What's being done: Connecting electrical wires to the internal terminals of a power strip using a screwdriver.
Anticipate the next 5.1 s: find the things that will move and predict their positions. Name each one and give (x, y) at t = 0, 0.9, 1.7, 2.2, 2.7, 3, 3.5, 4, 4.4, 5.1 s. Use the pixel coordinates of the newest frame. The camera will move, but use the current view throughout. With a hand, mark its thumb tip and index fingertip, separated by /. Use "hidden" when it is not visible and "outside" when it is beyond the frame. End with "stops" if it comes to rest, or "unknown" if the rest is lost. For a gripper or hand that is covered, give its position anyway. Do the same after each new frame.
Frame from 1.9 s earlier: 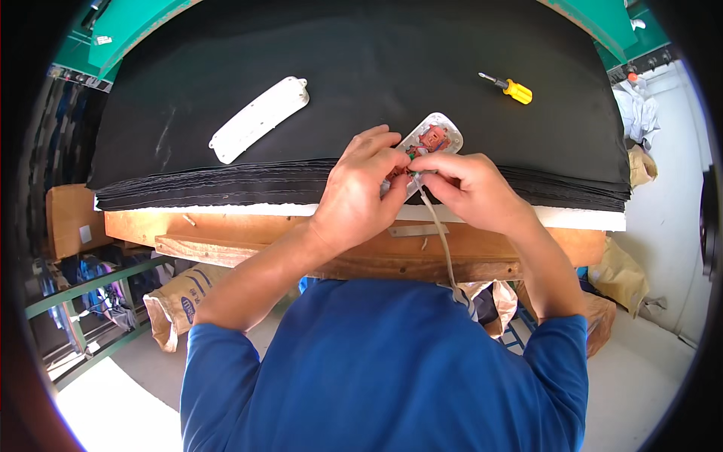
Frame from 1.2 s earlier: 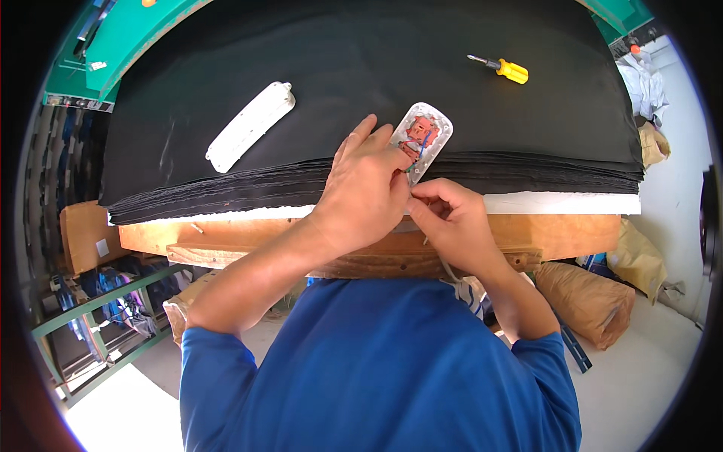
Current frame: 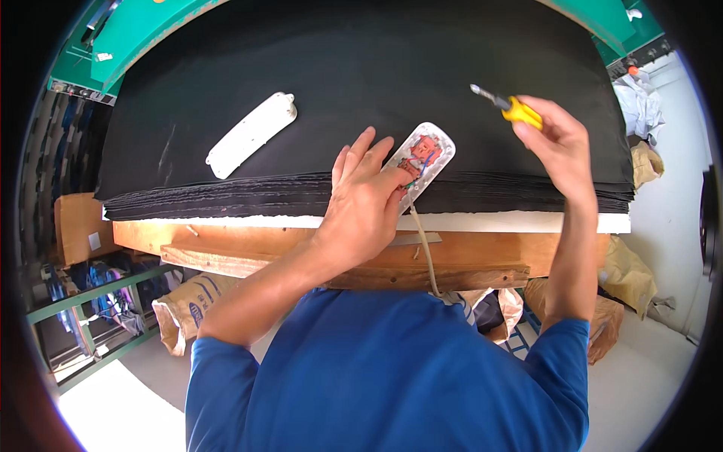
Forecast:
yellow-handled screwdriver: (509, 106) (455, 179) (404, 153) (473, 187) (492, 135) stops
off-white power cable: (426, 246) (426, 246) (426, 246) (426, 246) (426, 246) (420, 249) (385, 251) stops
left hand: (390, 191)/(403, 178) (394, 191)/(401, 174) (396, 192)/(401, 178) (391, 192)/(405, 177) (409, 212)/(406, 180) (404, 206)/(401, 175) (394, 192)/(404, 177) (395, 189)/(406, 173) stops
right hand: (516, 127)/(515, 103) (466, 192)/(466, 169) (416, 151)/(427, 144) (485, 195)/(482, 179) (447, 218)/(457, 202) (417, 240)/(420, 232) (419, 213)/(422, 194) (413, 193)/(414, 180) (422, 193)/(424, 187) (416, 187)/(418, 184)

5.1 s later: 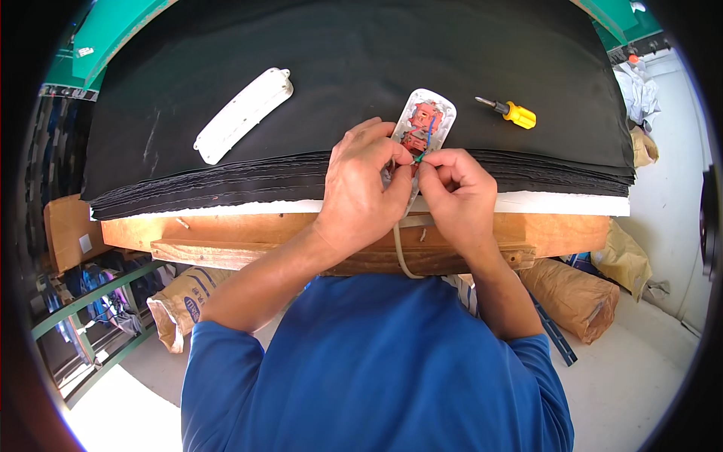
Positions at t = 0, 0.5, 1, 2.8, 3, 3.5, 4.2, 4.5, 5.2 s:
open white power strip with red terminals: (416, 141) (416, 142) (416, 143) (415, 153) (412, 157) (417, 152) stops
off-white power cable: (396, 235) (396, 234) (397, 235) (396, 235) (394, 228) (413, 225) (430, 232) (441, 231) (442, 231)
left hand: (399, 165)/(400, 159) (399, 165)/(398, 161) (398, 164)/(397, 159) (390, 177)/(399, 165) (383, 180)/(397, 159) (405, 176)/(414, 169) (412, 187)/(430, 166) (414, 186)/(431, 171) (414, 183)/(426, 163)
right hand: (422, 166)/(425, 163) (425, 172)/(425, 169) (425, 172)/(425, 169) (421, 178)/(417, 180) (421, 178)/(416, 181) (423, 180)/(415, 181) (424, 200)/(423, 187) (439, 196)/(421, 186) (428, 168)/(426, 176)

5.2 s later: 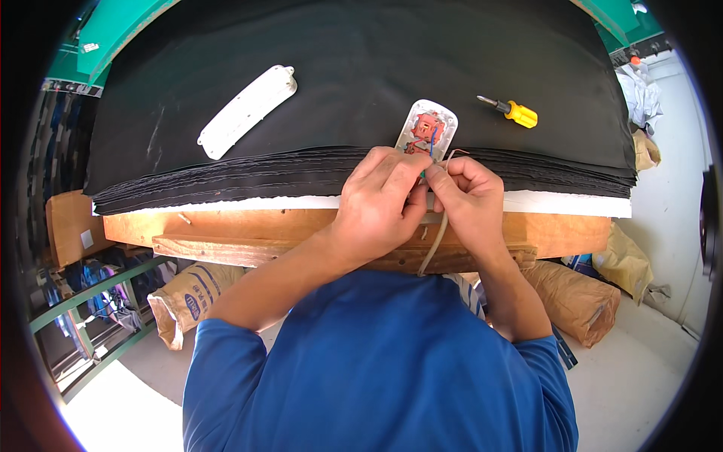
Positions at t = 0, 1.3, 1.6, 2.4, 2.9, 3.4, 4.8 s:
yellow-handled screwdriver: (511, 110) (511, 110) (511, 110) (511, 110) (511, 110) (511, 110) (473, 171)
off-white power cable: (443, 228) (438, 228) (437, 227) (434, 224) (430, 224) (423, 224) (435, 220)
left hand: (415, 180)/(427, 160) (403, 165)/(401, 165) (401, 160)/(399, 158) (412, 177)/(412, 167) (405, 172)/(409, 167) (415, 178)/(418, 172) (413, 173)/(413, 165)
right hand: (430, 166)/(427, 174) (426, 168)/(433, 180) (421, 168)/(437, 176) (432, 185)/(429, 184) (430, 189)/(428, 168) (419, 181)/(426, 176) (486, 190)/(486, 160)

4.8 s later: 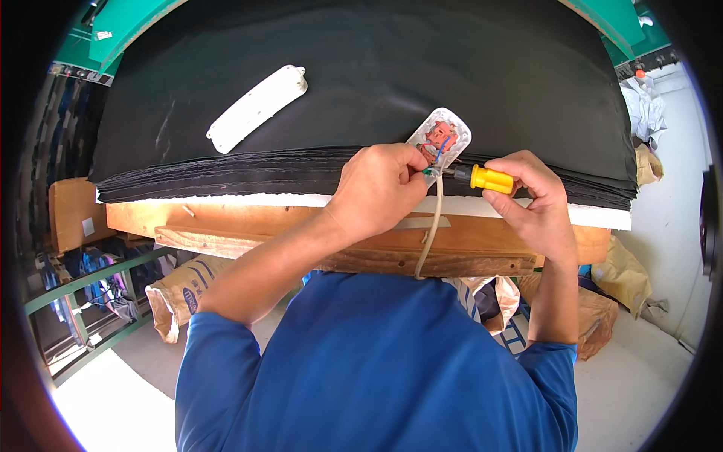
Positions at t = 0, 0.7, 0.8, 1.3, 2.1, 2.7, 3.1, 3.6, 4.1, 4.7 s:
yellow-handled screwdriver: (474, 176) (466, 174) (465, 174) (507, 122) (487, 52) stops
left hand: (416, 177)/(416, 169) (415, 179)/(415, 172) (413, 179)/(414, 173) (415, 179)/(415, 177) (417, 176)/(418, 170) (416, 190)/(427, 175) (421, 191)/(430, 171) (417, 182)/(427, 170) (417, 173)/(417, 172) (414, 171)/(418, 164)
right hand: (487, 195)/(487, 166) (478, 187)/(474, 164) (478, 185)/(471, 163) (511, 166)/(522, 138) (433, 194)/(429, 192) (439, 186)/(435, 194) (448, 182)/(435, 192) (443, 185)/(442, 189) (437, 170)/(448, 178) (434, 168)/(445, 177)

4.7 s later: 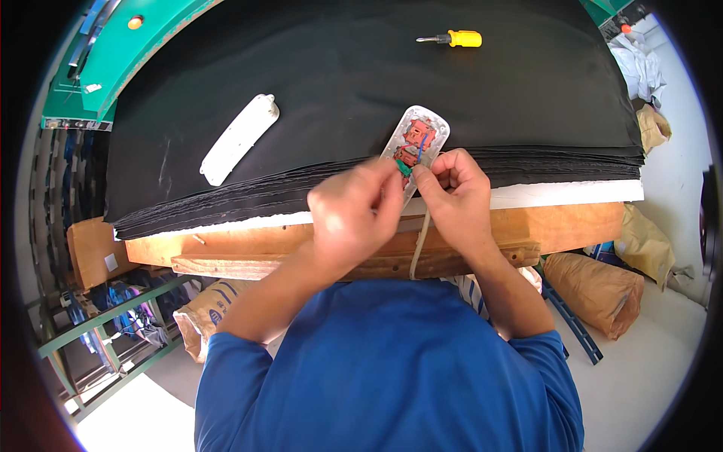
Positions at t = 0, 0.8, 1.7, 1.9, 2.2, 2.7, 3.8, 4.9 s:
right hand: (416, 168)/(429, 176) (427, 181)/(420, 169) (415, 189)/(420, 166) (414, 190)/(414, 171) (421, 187)/(414, 170) (417, 182)/(408, 171) (415, 193)/(409, 165) (419, 195)/(408, 169)

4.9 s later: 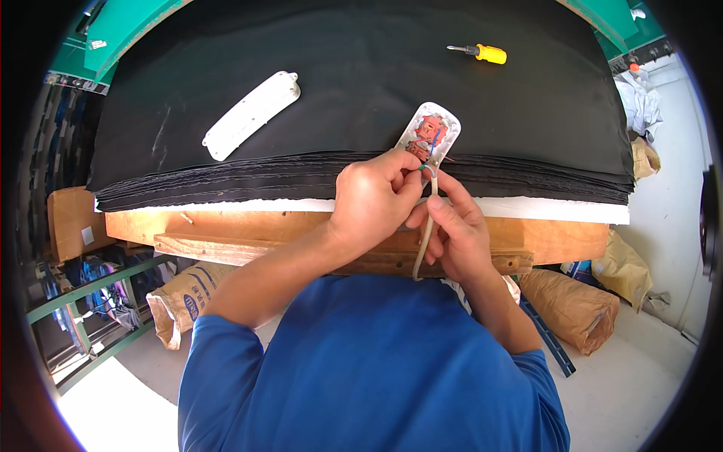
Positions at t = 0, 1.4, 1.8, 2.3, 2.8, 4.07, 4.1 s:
left hand: (412, 176)/(413, 170) (414, 175)/(413, 165) (411, 184)/(416, 178) (404, 199)/(418, 189) (411, 183)/(414, 172) stops
right hand: (434, 195)/(422, 170) (435, 193)/(421, 172) (433, 195)/(421, 176) (425, 193)/(419, 182) (434, 186)/(429, 189) stops

